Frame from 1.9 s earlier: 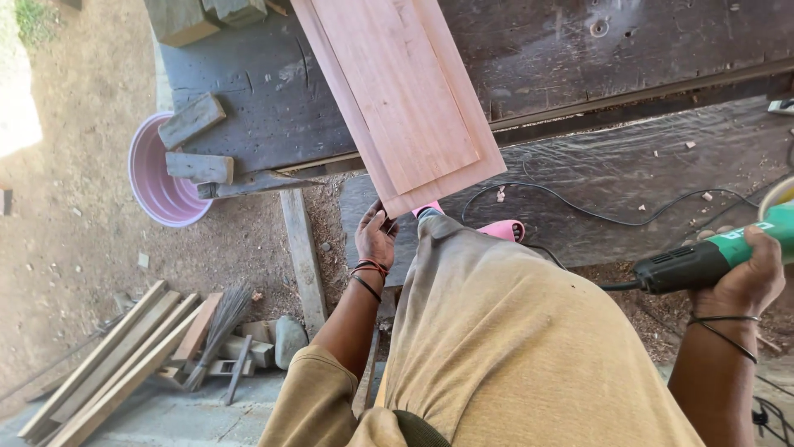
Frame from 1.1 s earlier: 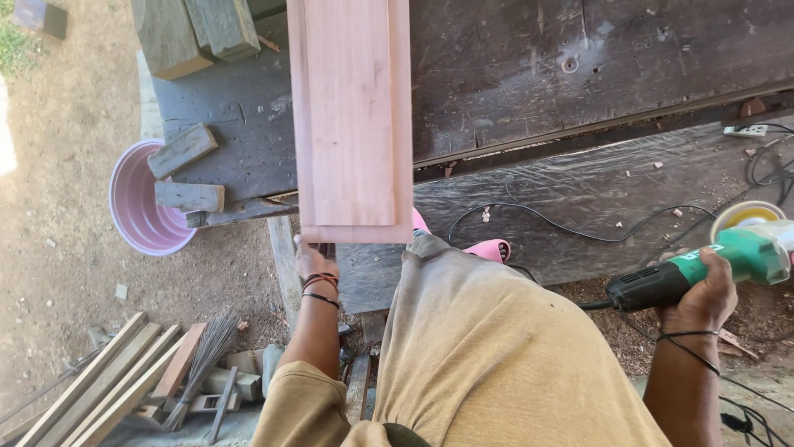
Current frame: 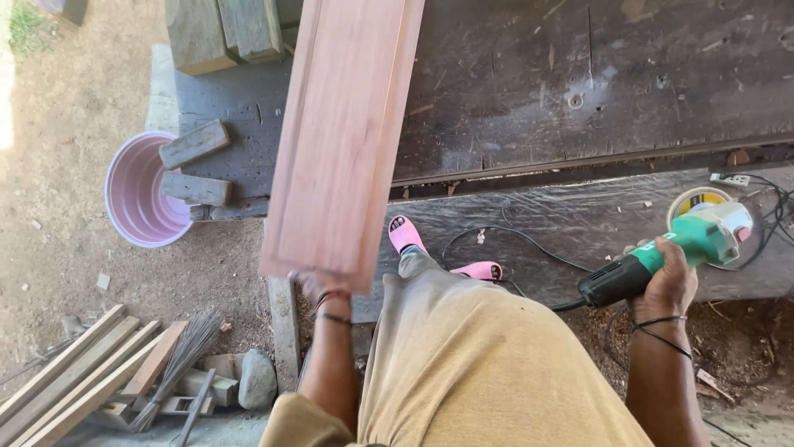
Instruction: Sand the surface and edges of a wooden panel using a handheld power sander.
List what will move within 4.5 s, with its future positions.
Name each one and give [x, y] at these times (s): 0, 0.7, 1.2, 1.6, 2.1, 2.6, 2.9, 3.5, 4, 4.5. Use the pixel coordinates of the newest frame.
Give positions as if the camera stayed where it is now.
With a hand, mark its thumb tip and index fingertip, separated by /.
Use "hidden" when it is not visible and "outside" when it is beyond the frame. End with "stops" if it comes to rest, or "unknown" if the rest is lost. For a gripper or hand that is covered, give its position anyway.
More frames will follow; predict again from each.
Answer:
pinkish wooden panel: [345, 118] [298, 164] [372, 92] [399, 75] [369, 25] [383, 43] [387, 61] [375, 72] [325, 41] [333, 33]
green corded power sander: [670, 252] [668, 244] [649, 424] [569, 442] [554, 365] [626, 370] [638, 384] [654, 384] [663, 360] [662, 361]
left hand: [355, 263]/[293, 276] [65, 158]/[100, 187] outside outside [431, 186]/[454, 148] [467, 207]/[471, 141] [466, 175]/[460, 111] [439, 230]/[447, 167] [394, 185]/[375, 141] [370, 189]/[327, 156]
right hand: [662, 239]/[660, 234] [665, 230]/[666, 229] [712, 420]/[701, 410] [576, 443]/[581, 428] [567, 355]/[571, 353] [635, 359]/[635, 353] [648, 372]/[648, 363] [670, 373]/[670, 362] [673, 347]/[670, 335] [664, 352]/[666, 339]

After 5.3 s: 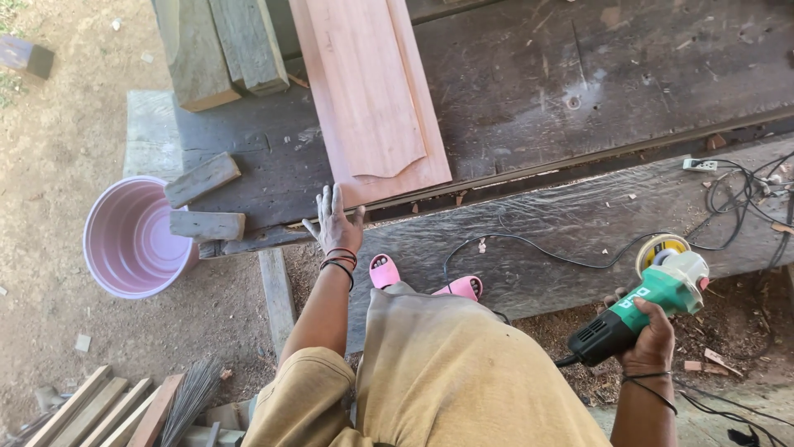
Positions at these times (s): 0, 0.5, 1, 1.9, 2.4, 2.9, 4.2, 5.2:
pinkish wooden panel: [366, 75] [359, 77] [346, 81] stops
green corded power sander: [641, 307] [585, 276] [521, 264] [453, 193] [449, 197] [417, 202] [360, 212] [363, 213]
left hand: [364, 208]/[333, 183] [359, 206]/[340, 174] [367, 209]/[363, 173] [395, 260]/[396, 250] [398, 251]/[391, 254] [404, 283]/[392, 225] [363, 272]/[352, 232] [365, 272]/[351, 230]
right hand: [638, 300]/[635, 281] [578, 275]/[581, 261] [511, 264]/[520, 253] [453, 184]/[457, 185] [438, 199]/[455, 193] [396, 214]/[412, 205] [341, 227]/[358, 219] [344, 229]/[360, 220]

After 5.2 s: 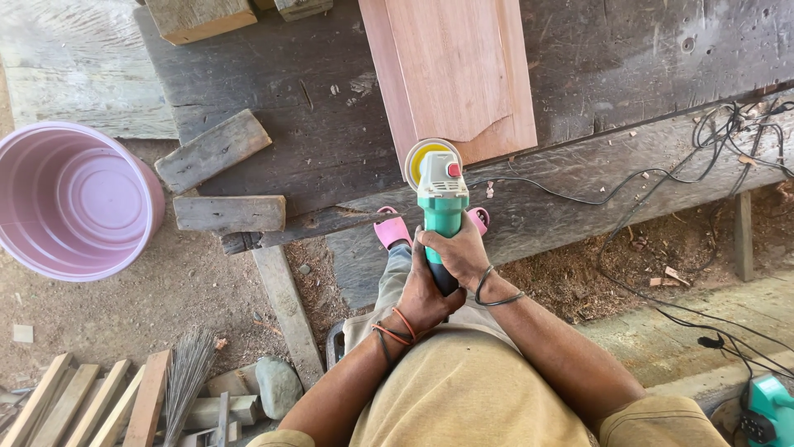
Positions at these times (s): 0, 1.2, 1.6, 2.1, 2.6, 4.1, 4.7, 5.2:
green corded power sander: [442, 211] [472, 220] [442, 215] [434, 215] [428, 212] [452, 218] [424, 216] [437, 216]
left hand: [461, 288]/[421, 230] [479, 298]/[445, 231] [459, 292]/[421, 231] [454, 288]/[420, 235] [449, 289]/[411, 234] [463, 296]/[435, 235] [448, 293]/[415, 239] [454, 290]/[422, 236]
right hand: [423, 235]/[432, 217] [451, 239]/[458, 223] [424, 236]/[432, 217] [413, 236]/[426, 217] [407, 235]/[420, 215] [433, 239]/[444, 218] [406, 239]/[418, 215] [417, 238]/[431, 217]

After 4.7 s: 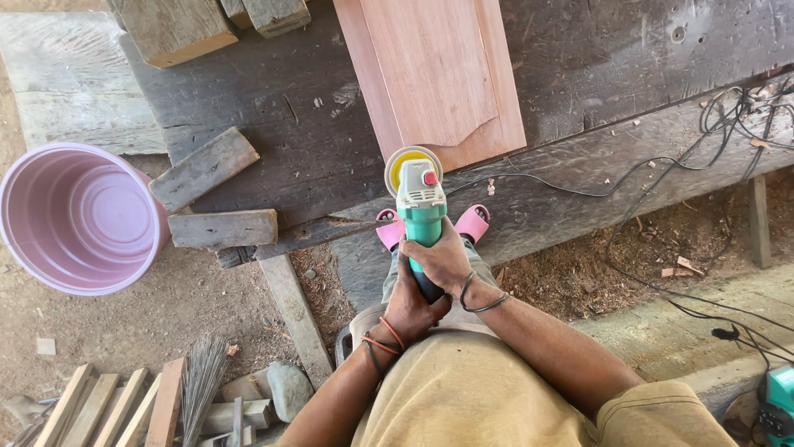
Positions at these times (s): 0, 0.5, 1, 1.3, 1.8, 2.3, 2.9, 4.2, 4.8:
green corded power sander: [421, 221] [434, 220] [447, 221] [458, 221] [449, 224] [427, 222] [422, 217] [436, 224] [458, 221]
left hand: [447, 297]/[414, 244] [455, 295]/[420, 241] [464, 296]/[430, 238] [473, 296]/[438, 234] [468, 300]/[430, 241] [451, 297]/[410, 245] [446, 292]/[405, 241] [459, 297]/[418, 241] [474, 295]/[441, 238]
right hand: [403, 245]/[416, 220] [414, 243]/[429, 222] [427, 242]/[438, 221] [439, 241]/[450, 220] [431, 246]/[444, 224] [409, 246]/[422, 221] [403, 240]/[417, 217] [419, 245]/[430, 226] [439, 242]/[449, 220]

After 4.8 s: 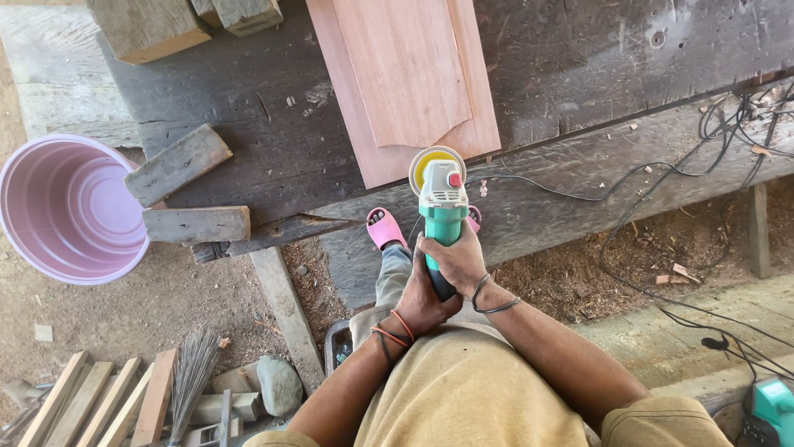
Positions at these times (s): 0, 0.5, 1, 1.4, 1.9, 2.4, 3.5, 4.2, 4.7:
green corded power sander: [443, 220] [463, 218] [413, 225] [431, 225] [437, 222] [419, 224] [461, 219] [471, 207] [481, 202]
left hand: [458, 295]/[426, 237] [473, 294]/[443, 234] [440, 297]/[401, 246] [452, 297]/[416, 239] [456, 299]/[419, 239] [444, 297]/[401, 242] [478, 295]/[439, 232] [492, 281]/[451, 225] [502, 278]/[463, 226]
right hand: [423, 241]/[435, 219] [443, 237]/[457, 217] [395, 248]/[406, 224] [413, 247]/[424, 224] [419, 244]/[432, 220] [401, 248]/[415, 226] [443, 240]/[454, 217] [454, 228]/[465, 208] [465, 225]/[471, 204]

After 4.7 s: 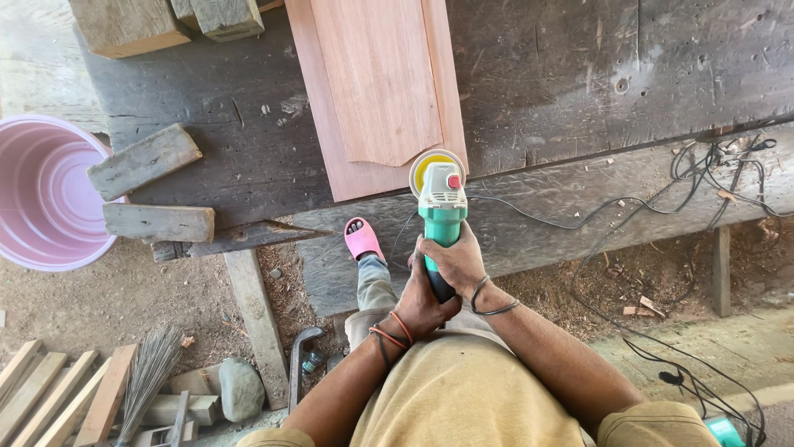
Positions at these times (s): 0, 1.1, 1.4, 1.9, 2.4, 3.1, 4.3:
green corded power sander: [442, 221] [441, 221] [442, 219] [448, 216] [457, 215] [459, 215] [492, 224]
left hand: [457, 297]/[425, 242] [457, 296]/[425, 243] [459, 296]/[426, 241] [465, 293]/[432, 239] [471, 291]/[442, 234] [469, 292]/[439, 235] [505, 303]/[462, 233]
right hand: [423, 242]/[432, 222] [422, 242]/[432, 222] [424, 240]/[434, 220] [430, 238]/[441, 219] [438, 236]/[448, 217] [439, 235]/[450, 216] [471, 244]/[481, 218]

